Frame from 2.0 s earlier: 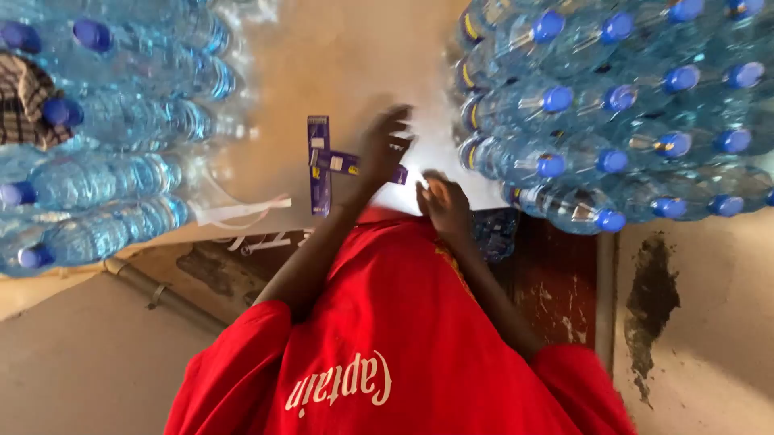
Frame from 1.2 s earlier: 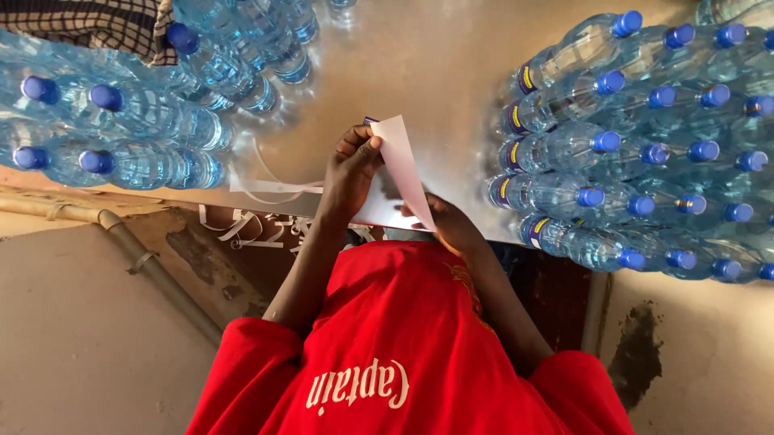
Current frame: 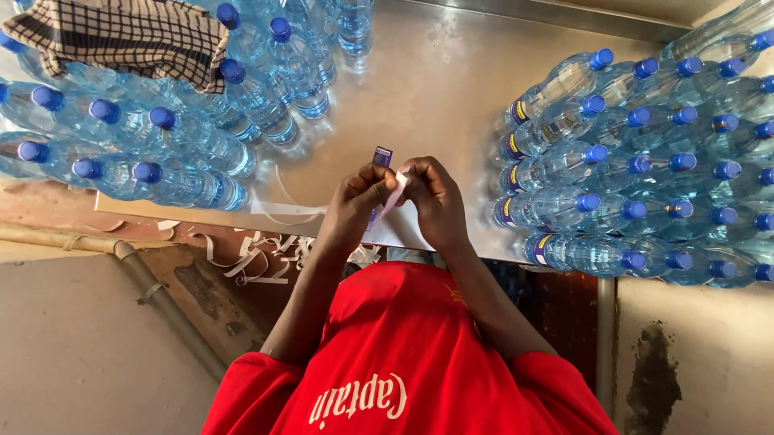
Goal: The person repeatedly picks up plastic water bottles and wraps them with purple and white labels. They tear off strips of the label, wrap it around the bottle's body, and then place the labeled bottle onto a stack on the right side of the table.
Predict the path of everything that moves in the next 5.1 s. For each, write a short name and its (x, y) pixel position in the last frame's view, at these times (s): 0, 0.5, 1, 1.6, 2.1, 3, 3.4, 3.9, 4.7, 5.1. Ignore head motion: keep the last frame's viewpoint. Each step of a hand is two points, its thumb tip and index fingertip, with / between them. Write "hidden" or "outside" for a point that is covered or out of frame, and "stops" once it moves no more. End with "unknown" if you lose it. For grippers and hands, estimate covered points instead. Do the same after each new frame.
purple bottle label: (389, 199) (396, 171) (393, 178) (369, 178) (409, 182) (478, 172) (406, 220) (377, 203) (279, 157) (381, 126)
left hand: (399, 184)/(399, 186) (389, 180)/(390, 179) (385, 183)/(390, 184) (289, 166)/(275, 150) (398, 185)/(393, 177) (303, 224)/(299, 228) (407, 216)/(403, 203) (350, 184)/(349, 186) (365, 223)/(355, 219) (386, 148)/(383, 136)
right hand: (405, 173)/(401, 172) (404, 180)/(414, 165) (408, 176)/(403, 177) (417, 193)/(421, 173) (431, 185)/(434, 179) (531, 173)/(535, 173) (421, 211)/(418, 208) (433, 182)/(417, 181) (365, 216)/(368, 179) (439, 201)/(446, 179)

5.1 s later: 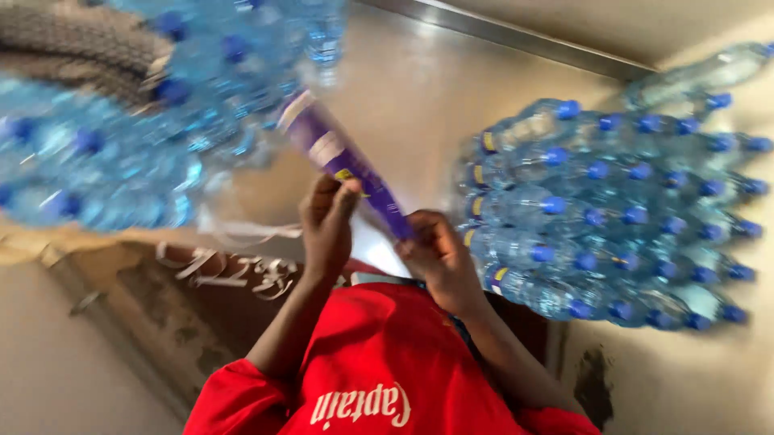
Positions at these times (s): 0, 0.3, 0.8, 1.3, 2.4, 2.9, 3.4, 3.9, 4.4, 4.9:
purple bottle label: (345, 163) (358, 133) (295, 147) (349, 162) (421, 170) (383, 194) (375, 201) (374, 206) (367, 203) (356, 207)
clear water bottle with blue cap: (692, 73) (692, 73) (674, 81) (414, 88) (397, 120) (391, 162) (391, 162) (390, 169) (377, 165) (367, 170)
left hand: (349, 186)/(348, 171) (368, 146)/(377, 160) (309, 158)/(305, 159) (339, 187)/(330, 171) (419, 147)/(387, 132) (374, 176)/(370, 180) (360, 189)/(356, 187) (357, 193)/(355, 193) (352, 194)/(351, 193) (359, 233)/(341, 218)
right hand: (402, 248)/(410, 223) (647, 95)/(650, 97) (690, 54)/(713, 47) (445, 86)/(437, 74) (470, 185)/(487, 180) (422, 211)/(428, 206) (414, 207)/(420, 204) (409, 210)/(416, 208) (391, 190)/(387, 186) (379, 222)/(370, 188)

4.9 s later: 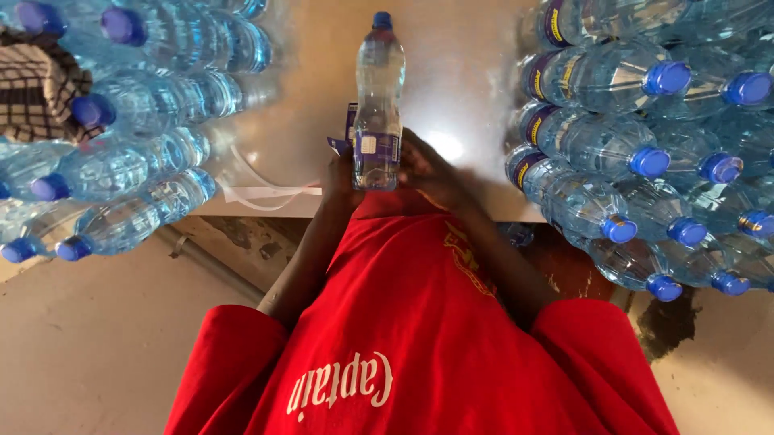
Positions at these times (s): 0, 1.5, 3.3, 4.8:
purple bottle label: (376, 147) (435, 238) hidden hidden
purple bottle label: (352, 118) (352, 118) (374, 149) (323, 228)
clear water bottle with blue cap: (379, 103) (487, 181) hidden hidden
left hand: (389, 170)/(366, 154) (438, 247)/(450, 172) (363, 132)/(358, 133) (291, 236)/(299, 233)
right hand: (399, 179)/(386, 128) (549, 141)/(582, 61) outside (301, 254)/(318, 220)

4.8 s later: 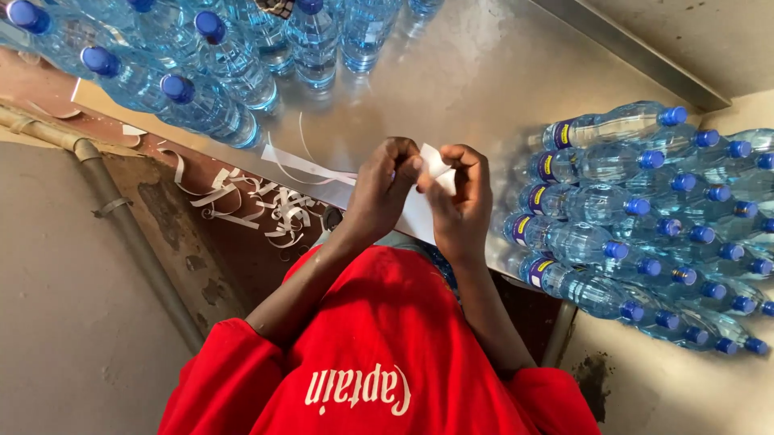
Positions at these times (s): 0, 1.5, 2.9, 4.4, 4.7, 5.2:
purple bottle label: (435, 169) (413, 191) (480, 136) (406, 178) (399, 177) (388, 176)
clear water bottle with blue cap: (366, 27) (366, 27) (408, 132) (426, 137) (422, 140) (403, 137)
left hand: (420, 159)/(421, 163) (419, 175)/(411, 167) (418, 151)/(394, 142) (395, 163)/(390, 157) (390, 162)/(389, 160) (386, 201)/(381, 187)
right hand: (426, 174)/(444, 156) (417, 180)/(413, 178) (515, 179)/(514, 174) (445, 174)/(453, 174) (434, 168)/(445, 165) (432, 144)/(414, 148)

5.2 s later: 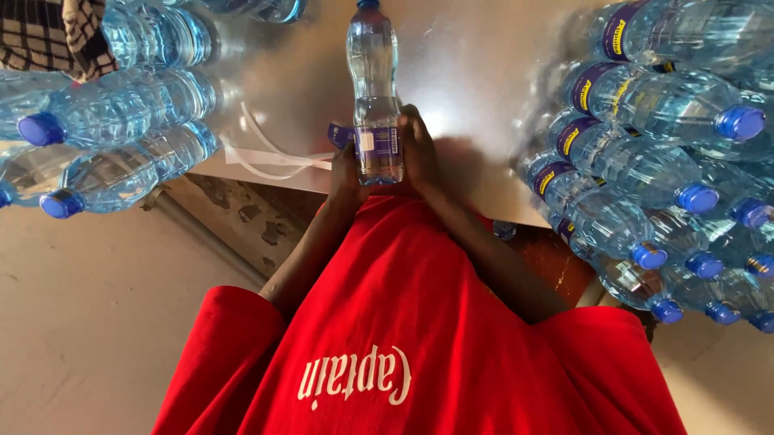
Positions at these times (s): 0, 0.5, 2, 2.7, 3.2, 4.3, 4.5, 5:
clear water bottle with blue cap: (375, 94) (380, 85) (510, 235) (510, 237) (508, 276) hidden hidden hidden
thick stack of purple labels: hidden hidden hidden hidden hidden hidden outside (518, 216)
left hand: (379, 166)/(369, 151) (355, 121)/(357, 133) (487, 230)/(522, 198) (461, 135)/(466, 106) (261, 85)/(251, 79) (471, 58)/(480, 29) (552, 282)/(672, 217) (524, 257)/(578, 185)
right hand: (400, 116)/(390, 109) (353, 73)/(391, 53) (474, 253)/(541, 225) (500, 246)/(541, 241) (498, 257)/(500, 271) outside outside (521, 353)/(642, 206)

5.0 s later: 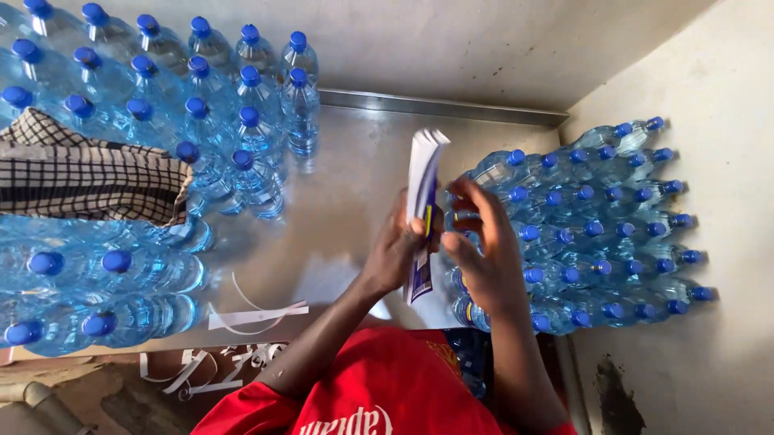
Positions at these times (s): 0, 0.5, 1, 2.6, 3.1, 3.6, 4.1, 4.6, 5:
thick stack of purple labels: (422, 211) (429, 198) (406, 200) hidden hidden hidden hidden hidden hidden
thin stack of purple labels: hidden hidden (356, 219) (366, 260) (366, 260) (352, 261) (358, 273) (362, 233) (362, 233)
purple bottle label: hidden hidden hidden hidden hidden hidden (340, 257) (365, 249) (361, 281)
left hand: (429, 215)/(443, 198) (428, 228)/(433, 200) (363, 234)/(368, 218) (403, 203)/(411, 192) (347, 212)/(339, 200) (348, 279)/(361, 264) (346, 261)/(335, 256) (364, 265)/(358, 261) (367, 254)/(366, 256)
right hand: (443, 240)/(461, 182) (434, 201)/(442, 172) (412, 177)/(396, 170) unknown

